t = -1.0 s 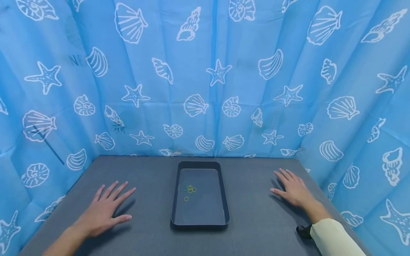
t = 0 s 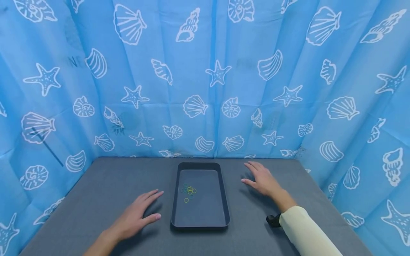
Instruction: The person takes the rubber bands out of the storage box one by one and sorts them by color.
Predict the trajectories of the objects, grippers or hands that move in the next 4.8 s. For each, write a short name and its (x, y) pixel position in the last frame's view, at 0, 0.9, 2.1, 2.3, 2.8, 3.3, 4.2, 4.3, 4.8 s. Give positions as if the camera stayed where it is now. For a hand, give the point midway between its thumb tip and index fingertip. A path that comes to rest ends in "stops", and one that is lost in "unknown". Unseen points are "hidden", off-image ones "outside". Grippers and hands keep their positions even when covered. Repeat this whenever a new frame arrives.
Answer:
left hand: (166, 202) (177, 195) stops
right hand: (248, 172) (225, 167) (199, 173) (195, 179) (193, 185) (193, 187) stops

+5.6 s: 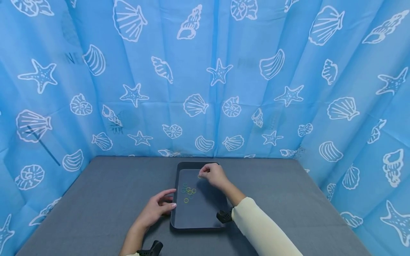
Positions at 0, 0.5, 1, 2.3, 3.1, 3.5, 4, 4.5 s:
yellow rubber band: (200, 177) (215, 170) (226, 173) (232, 179) stops
right hand: (204, 175) (219, 168) (230, 171) (237, 178) (234, 169) (226, 164) (212, 167) (200, 176)

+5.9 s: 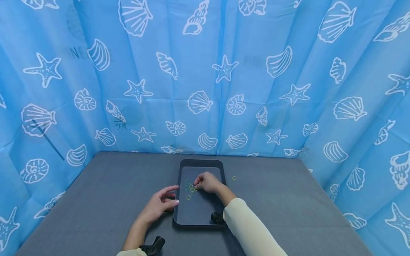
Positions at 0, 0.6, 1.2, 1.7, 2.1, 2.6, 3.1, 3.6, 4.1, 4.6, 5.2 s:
yellow rubber band: (196, 188) (197, 188) (197, 186) (207, 174) (220, 171) (228, 176) (234, 182) stops
right hand: (199, 187) (200, 188) (203, 183) (211, 172) (223, 169) (233, 174) (238, 180) (240, 181) (240, 180) (241, 174) (232, 160)

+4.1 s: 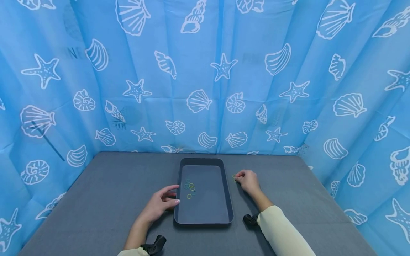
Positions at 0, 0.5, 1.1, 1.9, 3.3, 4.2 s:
right hand: (240, 178) (241, 173) (232, 159) (207, 169) (197, 187) (198, 188)

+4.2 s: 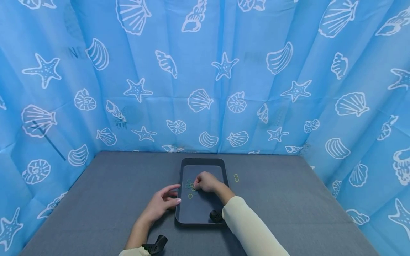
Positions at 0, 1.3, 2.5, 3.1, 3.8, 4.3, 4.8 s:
yellow rubber band: (194, 188) (201, 175) (232, 181) (237, 184) stops
right hand: (199, 188) (206, 173) (238, 179) (242, 184) (243, 184) (243, 182) (243, 173)

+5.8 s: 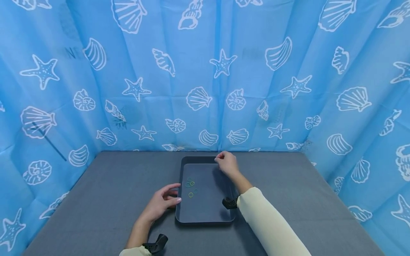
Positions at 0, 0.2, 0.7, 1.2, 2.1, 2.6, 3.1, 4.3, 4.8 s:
yellow rubber band: (192, 183) (192, 183) (192, 183) (192, 183) (192, 183) (193, 183) (197, 178) (219, 170) (231, 177)
right hand: (220, 159) (216, 162) (204, 171) (197, 180) (197, 183) (197, 183) (202, 177) (223, 169) (236, 175)

